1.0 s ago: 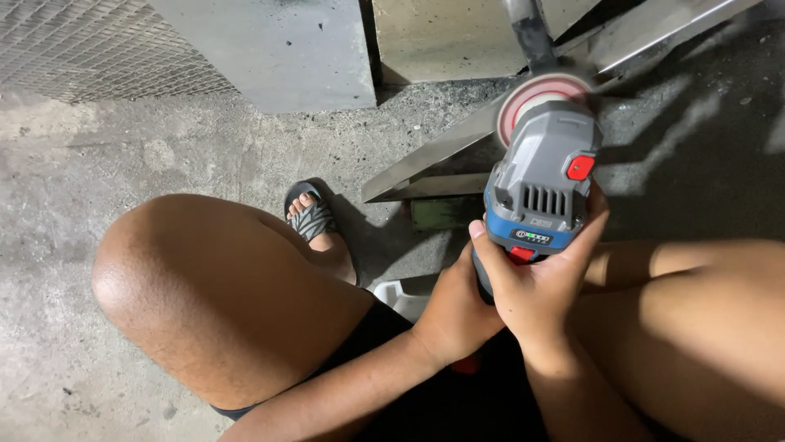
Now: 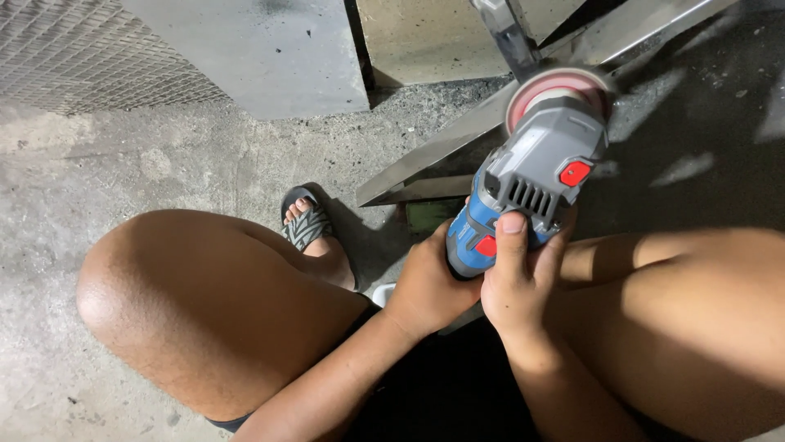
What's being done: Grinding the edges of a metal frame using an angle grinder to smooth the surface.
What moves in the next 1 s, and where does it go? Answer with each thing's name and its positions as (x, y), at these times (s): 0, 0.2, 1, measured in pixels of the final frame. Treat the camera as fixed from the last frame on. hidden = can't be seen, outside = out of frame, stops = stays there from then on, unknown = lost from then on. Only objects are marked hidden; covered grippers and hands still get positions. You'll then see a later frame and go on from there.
gray and blue angle grinder: (535, 172) (533, 171) (524, 158)

